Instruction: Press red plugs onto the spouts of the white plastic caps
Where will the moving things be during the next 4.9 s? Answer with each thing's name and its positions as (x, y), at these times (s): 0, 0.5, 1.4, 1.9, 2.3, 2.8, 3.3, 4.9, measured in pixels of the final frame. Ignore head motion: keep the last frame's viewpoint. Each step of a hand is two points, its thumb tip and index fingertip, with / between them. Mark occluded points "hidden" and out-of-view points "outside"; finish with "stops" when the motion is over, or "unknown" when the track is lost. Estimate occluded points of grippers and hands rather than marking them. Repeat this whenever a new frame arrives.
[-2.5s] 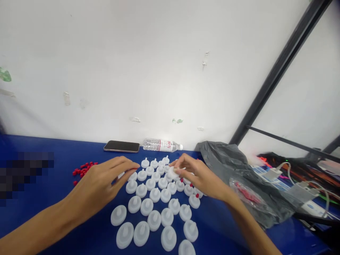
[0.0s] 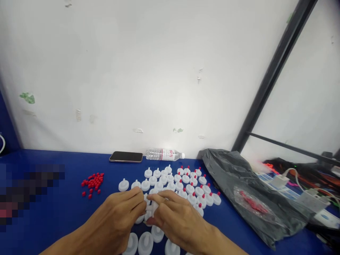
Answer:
white plastic spout cap: (152, 204) (187, 176) (186, 206) stops
white plastic spout cap: (189, 221) (189, 221) (189, 221) (182, 186) (160, 203) (161, 202) (158, 197) (191, 215)
small red plug: (171, 184) (183, 174) (186, 191) (188, 200) stops
small red plug: hidden hidden hidden (143, 181) (149, 196) (153, 200) (148, 196) (195, 210)
left hand: (130, 214)/(143, 225) (106, 170)/(103, 178) (115, 173)/(112, 180) (142, 183)/(143, 185) (149, 197)/(152, 197) (150, 201)/(155, 202) (145, 197)/(148, 205) (100, 178)/(94, 190)
right hand: (148, 225)/(150, 221) (180, 176)/(184, 177) (190, 212)/(188, 205) (186, 185)/(188, 189) (152, 220)/(158, 197) (151, 214)/(159, 198) (154, 211)/(152, 189) (193, 211)/(193, 216)

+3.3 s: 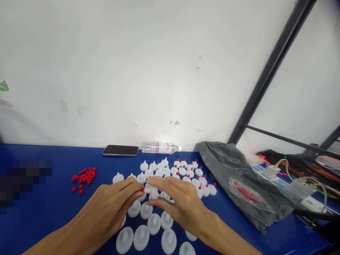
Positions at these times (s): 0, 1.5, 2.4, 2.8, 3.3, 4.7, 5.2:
white plastic spout cap: (152, 191) (186, 206) stops
white plastic spout cap: (191, 235) (191, 235) (194, 224) (158, 185) (145, 194) (197, 207) (194, 229)
small red plug: (142, 190) (191, 201) (190, 207) stops
small red plug: hidden hidden hidden (136, 172) (140, 188) (200, 202) (204, 223)
left hand: (138, 191)/(143, 198) (90, 172)/(83, 185) (114, 166)/(114, 170) (135, 173)/(134, 175) (140, 188)/(144, 192) (96, 173)/(96, 180) (94, 180)/(94, 186)
right hand: (148, 204)/(146, 183) (188, 202)/(188, 206) (200, 225)/(199, 229) (156, 191)/(154, 188) (140, 203)/(148, 188) (197, 205)/(198, 205) unknown

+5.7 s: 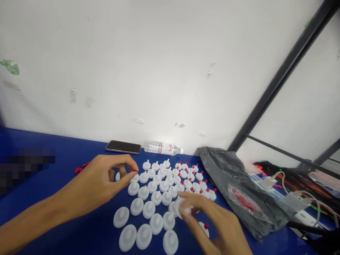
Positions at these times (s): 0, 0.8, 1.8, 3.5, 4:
white plastic spout cap: (183, 208) (155, 186) (173, 174) (187, 233) (187, 233)
white plastic spout cap: (171, 242) (171, 242) (171, 242) hidden (149, 190)
small red plug: (137, 172) (146, 184) (166, 172) (191, 226) (191, 226)
small red plug: hidden hidden hidden (139, 177) (145, 183)
left hand: (139, 171)/(136, 175) (141, 184)/(146, 186) (115, 171)/(116, 174) (139, 177)/(138, 180) (147, 182)/(146, 185)
right hand: (184, 214)/(179, 214) (147, 194)/(154, 190) (168, 177)/(164, 172) unknown

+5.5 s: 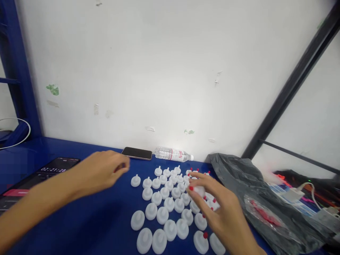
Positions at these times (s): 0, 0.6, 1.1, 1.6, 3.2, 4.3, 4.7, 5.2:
white plastic spout cap: (198, 191) (230, 229) hidden hidden (231, 226) stops
white plastic spout cap: (182, 228) (182, 228) (182, 228) (177, 197) (161, 196) (183, 243) stops
white plastic spout cap: (187, 217) (187, 217) (187, 217) (187, 217) (187, 217) (187, 217) (189, 199) (165, 194)
small red plug: (191, 188) (236, 223) (236, 222) stops
small red plug: hidden hidden hidden (152, 175) (154, 195) (186, 236) stops
small red plug: hidden hidden hidden hidden hidden hidden (141, 171) (158, 188)
left hand: (126, 167)/(123, 175) (106, 178)/(106, 182) (116, 169)/(114, 176) (152, 174)/(151, 178) (148, 195)/(146, 210) unknown
right hand: (192, 190)/(189, 187) (229, 224)/(230, 224) (194, 230)/(192, 214) (180, 197)/(175, 198) (160, 205)/(155, 198) (192, 218)/(189, 214) (190, 195)/(189, 198) (157, 201)/(162, 187)

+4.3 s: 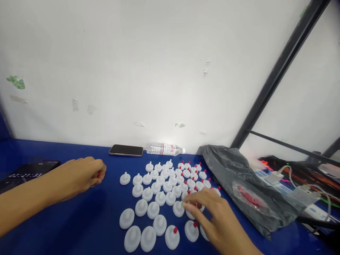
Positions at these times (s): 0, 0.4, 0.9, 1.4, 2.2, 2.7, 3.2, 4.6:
white plastic spout cap: (178, 208) (179, 193) (153, 191) (155, 186) (150, 195) (176, 175) (180, 221) (179, 222)
small red plug: hidden (128, 170) (146, 186) (146, 186) (145, 196) (171, 174) (179, 214) hidden
right hand: (182, 211)/(179, 207) (179, 189)/(179, 192) (145, 199)/(151, 184) (148, 198)/(150, 180) (148, 209)/(144, 199) (170, 177)/(170, 177) (179, 225)/(181, 215) (150, 203)/(158, 190)

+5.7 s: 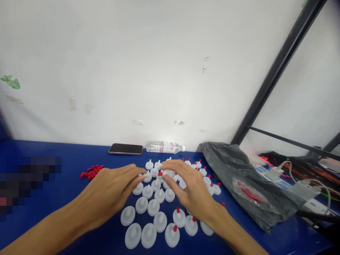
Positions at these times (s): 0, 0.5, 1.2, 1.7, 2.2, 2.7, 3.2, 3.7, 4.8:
white plastic spout cap: (167, 174) (183, 182) hidden hidden hidden hidden hidden hidden hidden
white plastic spout cap: (169, 195) (169, 195) (170, 194) (157, 189) (160, 190) (156, 193) (176, 173) (173, 198) (173, 202)
small red plug: (160, 174) (179, 175) hidden hidden hidden hidden hidden hidden hidden
small red plug: hidden hidden hidden (149, 185) (150, 190) (148, 195) (171, 170) (171, 192) hidden
left hand: (139, 176)/(145, 177) (102, 168)/(99, 174) (122, 163)/(120, 165) (149, 184)/(152, 186) (149, 192)/(152, 192) (141, 194)/(148, 205) (118, 161)/(119, 163) (96, 171)/(96, 175) (148, 178)/(146, 180)
right hand: (164, 178)/(160, 170) (177, 178)/(180, 180) (171, 191)/(173, 191) (153, 203)/(156, 188) (152, 203)/(158, 186) (150, 210)/(156, 203) (170, 174)/(171, 173) (168, 201)/(171, 195) (163, 184)/(161, 184)

